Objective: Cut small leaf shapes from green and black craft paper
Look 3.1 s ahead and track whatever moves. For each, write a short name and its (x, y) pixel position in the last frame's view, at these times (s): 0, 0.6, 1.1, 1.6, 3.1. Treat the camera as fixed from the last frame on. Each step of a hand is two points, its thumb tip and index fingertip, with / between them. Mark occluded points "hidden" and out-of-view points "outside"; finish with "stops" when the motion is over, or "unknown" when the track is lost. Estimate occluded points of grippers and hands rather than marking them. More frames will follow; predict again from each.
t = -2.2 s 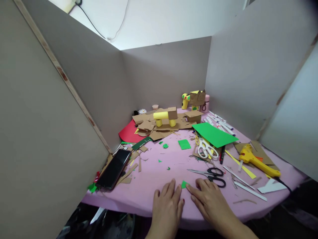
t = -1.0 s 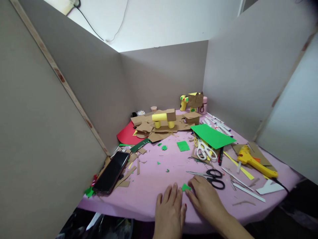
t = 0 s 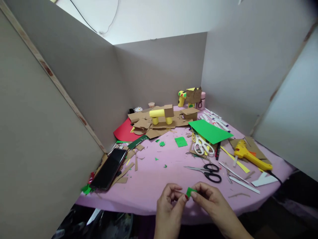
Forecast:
small folded green paper piece: (190, 192) (197, 204) (195, 211) (199, 220) (183, 205)
black-handled scissors: (206, 171) (206, 171) (206, 171) (206, 171) (211, 203)
left hand: (185, 195)/(182, 192) (194, 209)/(196, 230) (195, 214)/(193, 231) (201, 223)/(198, 234) (186, 210)/(182, 214)
right hand: (189, 191)/(193, 199) (197, 204)/(201, 212) (196, 209)/(200, 228) (196, 205)/(202, 223) (209, 218)/(203, 201)

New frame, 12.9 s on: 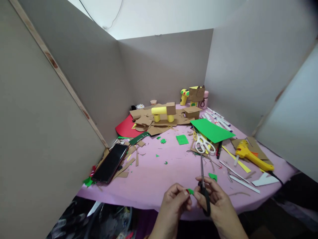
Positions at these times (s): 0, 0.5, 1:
small folded green paper piece: (191, 192) (195, 206) (196, 214)
black-handled scissors: (203, 185) (204, 193) (206, 198)
left hand: (190, 190)/(185, 198) (191, 195)/(200, 215) (197, 211)/(202, 221)
right hand: (192, 195)/(196, 181) (195, 205)/(195, 190) (197, 210)/(196, 198)

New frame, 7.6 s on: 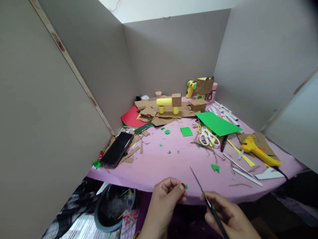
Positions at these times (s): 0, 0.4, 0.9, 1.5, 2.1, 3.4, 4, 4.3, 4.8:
small folded green paper piece: (186, 187) (184, 184) (188, 187) (187, 183) (180, 176) stops
black-handled scissors: (207, 201) (206, 164) stops
left hand: (186, 185)/(184, 191) (183, 180)/(181, 188) (188, 184)/(186, 191) (186, 187)/(192, 194) (179, 175)/(181, 184) (181, 178)/(181, 180) (182, 179)/(181, 178) (181, 180)/(180, 179) (176, 173)/(180, 183)
right hand: (203, 214)/(197, 203) (213, 171)/(205, 165) (186, 183)/(193, 197) (186, 177)/(193, 192) (182, 178)/(186, 188) (182, 178)/(184, 192) (183, 176)/(185, 192) (183, 176)/(184, 191) (182, 176)/(184, 188)

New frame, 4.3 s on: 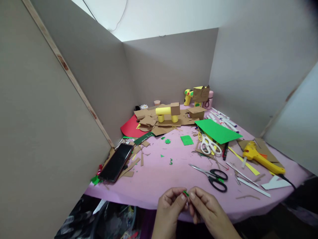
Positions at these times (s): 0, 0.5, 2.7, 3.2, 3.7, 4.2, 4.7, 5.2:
green paper rectangle: (187, 140) (187, 140) (187, 140) (186, 137) (189, 151) (196, 190) (190, 193) (194, 195)
left hand: (186, 195)/(185, 193) (180, 187)/(185, 198) (187, 142)/(186, 139) (187, 138)/(186, 135) (186, 147)/(187, 160) (181, 188)/(185, 180) (185, 185)/(186, 194) (186, 198)/(195, 196)

